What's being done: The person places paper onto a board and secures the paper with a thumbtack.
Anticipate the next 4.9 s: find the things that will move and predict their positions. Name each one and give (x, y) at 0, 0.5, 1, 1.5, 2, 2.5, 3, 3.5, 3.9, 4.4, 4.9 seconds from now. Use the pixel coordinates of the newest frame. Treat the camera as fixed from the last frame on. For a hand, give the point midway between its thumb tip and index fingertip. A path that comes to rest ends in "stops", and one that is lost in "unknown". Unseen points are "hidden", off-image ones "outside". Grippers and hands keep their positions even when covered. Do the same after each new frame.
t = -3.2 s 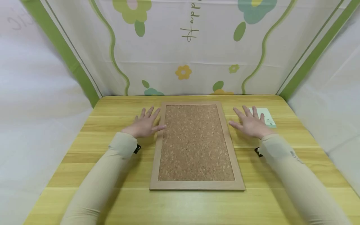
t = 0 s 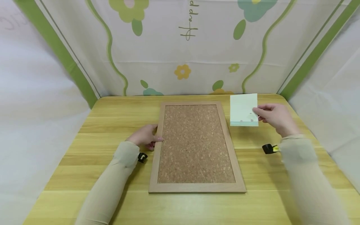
pale green note paper: (244, 110) (223, 115) (211, 119) (200, 122) (194, 128) (191, 134) (191, 138) (193, 140) (195, 141) stops
left hand: (162, 133) (162, 133) (168, 127) (187, 123) (185, 135) (182, 140) (182, 144) (182, 146) (185, 143) stops
right hand: (255, 109) (232, 114) (219, 117) (209, 120) (204, 128) (201, 133) (201, 136) (203, 139) (205, 140) (207, 141) (215, 135)

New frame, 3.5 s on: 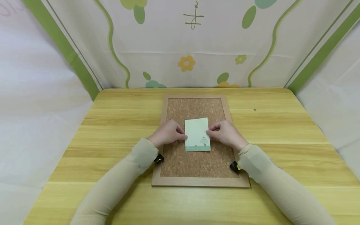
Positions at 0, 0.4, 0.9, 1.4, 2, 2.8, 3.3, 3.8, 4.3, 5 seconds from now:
small metal thumbtack: (255, 109) (255, 109) (255, 109) (255, 109) (255, 109) (255, 110) (256, 109) (250, 106) (232, 113) (220, 127)
left hand: (185, 140) (188, 138) stops
right hand: (207, 134) (210, 135) (211, 136) (220, 130) (264, 108) (258, 109) (259, 108) (253, 107) (234, 115) (221, 128)

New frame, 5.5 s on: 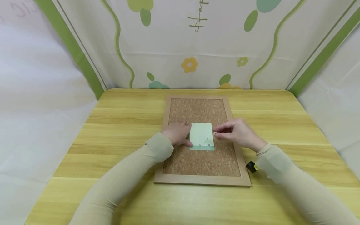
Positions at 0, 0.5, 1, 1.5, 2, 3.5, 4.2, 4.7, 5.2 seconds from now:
small metal thumbtack: (215, 133) (213, 136) (211, 135) (211, 131) (209, 135) (201, 129) stops
right hand: (216, 135) (212, 137) (210, 137) (212, 134) (211, 137) (203, 129) stops

